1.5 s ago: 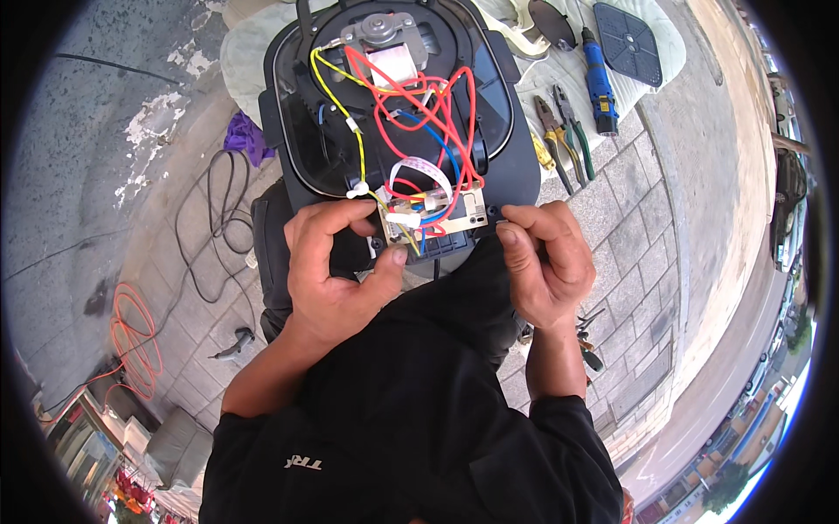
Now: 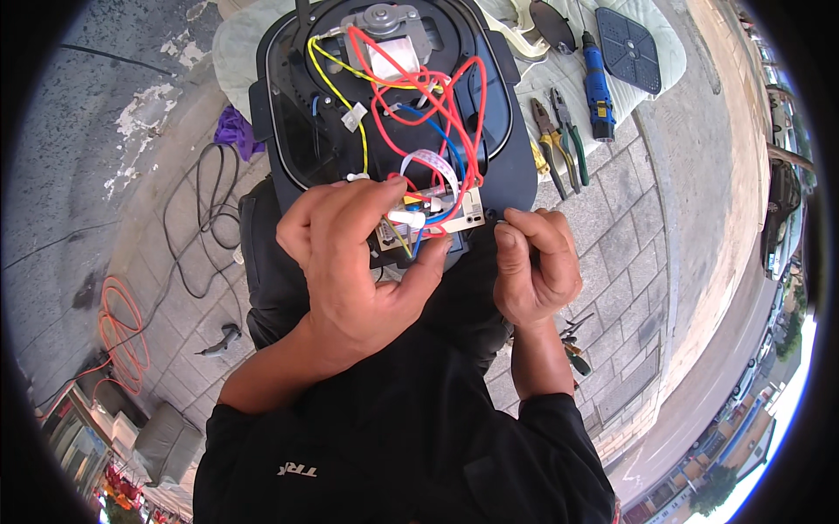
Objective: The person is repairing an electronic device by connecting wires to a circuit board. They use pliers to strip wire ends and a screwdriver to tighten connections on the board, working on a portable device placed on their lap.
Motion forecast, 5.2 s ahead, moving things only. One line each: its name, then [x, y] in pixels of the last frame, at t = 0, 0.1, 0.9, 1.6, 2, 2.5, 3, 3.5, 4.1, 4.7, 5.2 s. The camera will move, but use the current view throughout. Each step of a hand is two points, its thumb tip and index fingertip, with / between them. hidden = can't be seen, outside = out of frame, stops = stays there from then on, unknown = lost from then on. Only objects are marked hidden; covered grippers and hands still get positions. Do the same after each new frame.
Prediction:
yellow-handled screwdriver: [539, 157] [539, 157] [539, 157] [539, 157] [539, 157] [539, 157] [539, 157] [539, 157] [539, 157] [533, 148] [694, 265]
small metal screw: [498, 220] [485, 219] [471, 226] [473, 220] [468, 255] [460, 299] [453, 337] [443, 348] [432, 359] [407, 329] [383, 300]
left hand: [427, 236]/[391, 181] [427, 237]/[393, 181] [429, 239]/[404, 185] [428, 238]/[404, 185] [429, 235]/[403, 184] [424, 236]/[397, 188] [432, 349]/[446, 342] [433, 335]/[434, 328] [433, 358]/[422, 350] [367, 357]/[386, 339] [372, 310]/[376, 288]
right hand: [493, 228]/[510, 207] [483, 225]/[495, 205] [483, 231]/[484, 209] [483, 226]/[484, 207] [480, 229]/[483, 210] [483, 230]/[489, 198] [489, 352]/[441, 286] [447, 372]/[422, 294] [508, 313]/[513, 291] [538, 149]/[544, 144] [728, 294]/[739, 248]

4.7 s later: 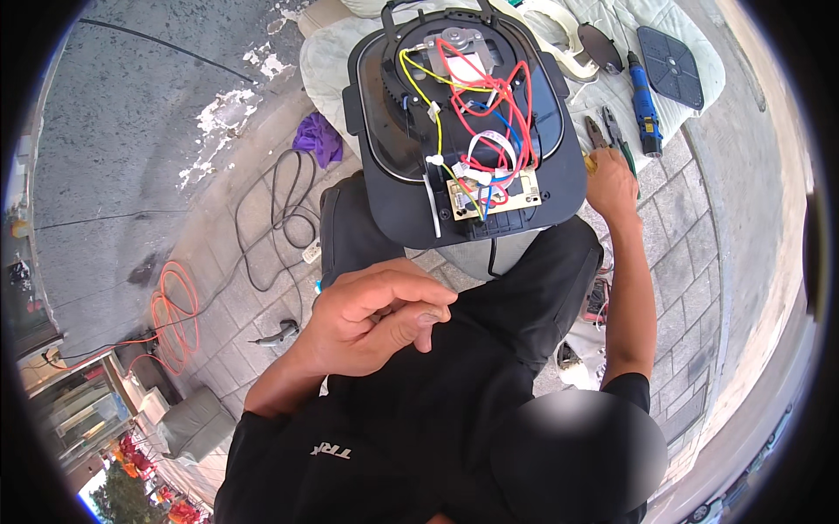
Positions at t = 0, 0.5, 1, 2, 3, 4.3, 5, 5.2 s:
yellow-handled screwdriver: [589, 162] [728, 250] [582, 312] [568, 284] [509, 167] [672, 284] [686, 292] [690, 295]
small metal screw: [469, 301] [451, 270] [455, 287] [454, 290] hidden [454, 213] stops
left hand: [432, 315]/[451, 300] [440, 282]/[446, 257] [448, 296]/[453, 271] [451, 298]/[442, 277] [446, 217]/[444, 183] [441, 215]/[447, 206] stops
right hand: [593, 164]/[598, 160] [762, 279]/[770, 234] [675, 348]/[723, 233] [668, 290]/[685, 174] [488, 259]/[475, 68] [678, 306]/[713, 236] [683, 313]/[724, 248] [683, 318]/[725, 253]

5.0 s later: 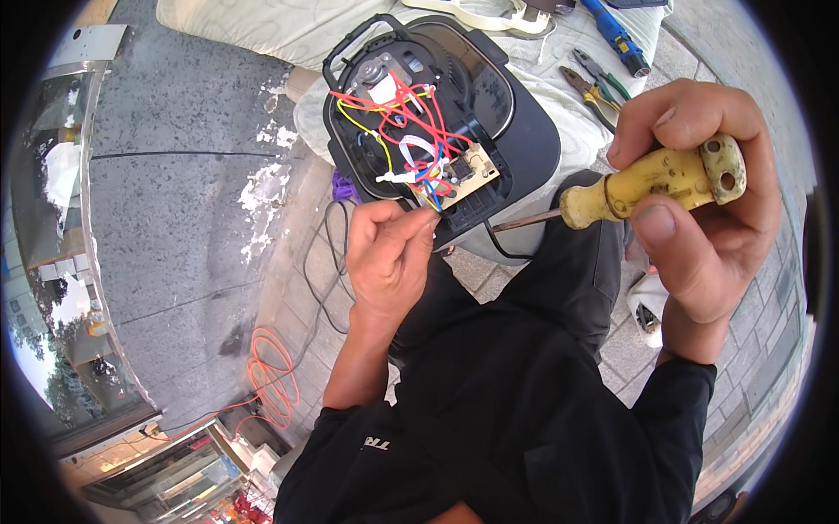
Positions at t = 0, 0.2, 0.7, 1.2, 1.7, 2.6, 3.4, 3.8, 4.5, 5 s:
yellow-handled screwdriver: [603, 200] [606, 202] [573, 209] [420, 205] [404, 189] [377, 203] [350, 211] [359, 213] [382, 220] [364, 215]
small metal screw: [438, 215] [436, 214] [439, 211] [445, 207] [449, 204] [349, 245] [339, 248] [347, 249] [361, 241] [353, 244]
left hand: [432, 222]/[427, 210] [431, 221]/[427, 210] [434, 221]/[429, 208] [444, 218]/[425, 208] [451, 215]/[434, 206] [457, 220]/[435, 202] [463, 216]/[440, 186] stops
right hand: [647, 229]/[668, 121] [648, 235]/[671, 127] [618, 244]/[650, 118] [453, 214]/[409, 138] [434, 191]/[387, 114] [405, 199]/[338, 137] [372, 209]/[309, 155] [375, 201]/[315, 155] [402, 205]/[333, 154] [388, 214]/[322, 162]

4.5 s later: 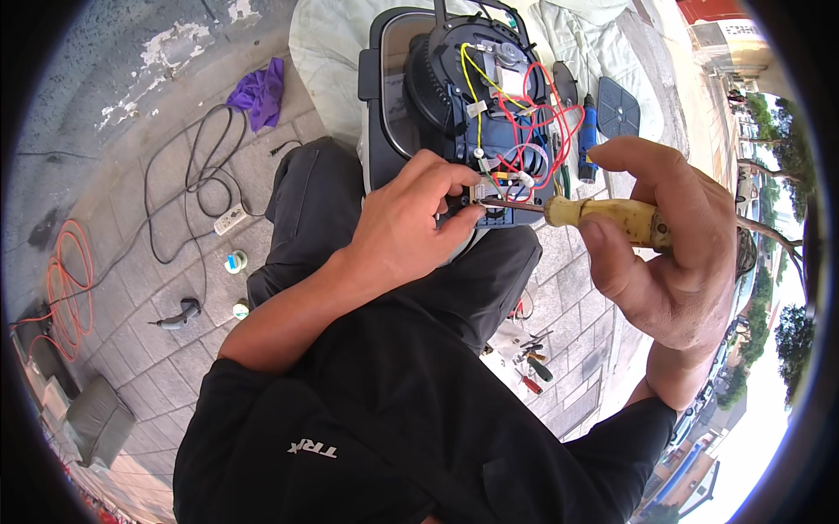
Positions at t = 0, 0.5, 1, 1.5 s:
yellow-handled screwdriver: [574, 214] [560, 197] [554, 204] [697, 209]
right hand: [602, 218]/[602, 148] [597, 219]/[597, 144] [578, 218]/[584, 159] [723, 242]/[709, 219]

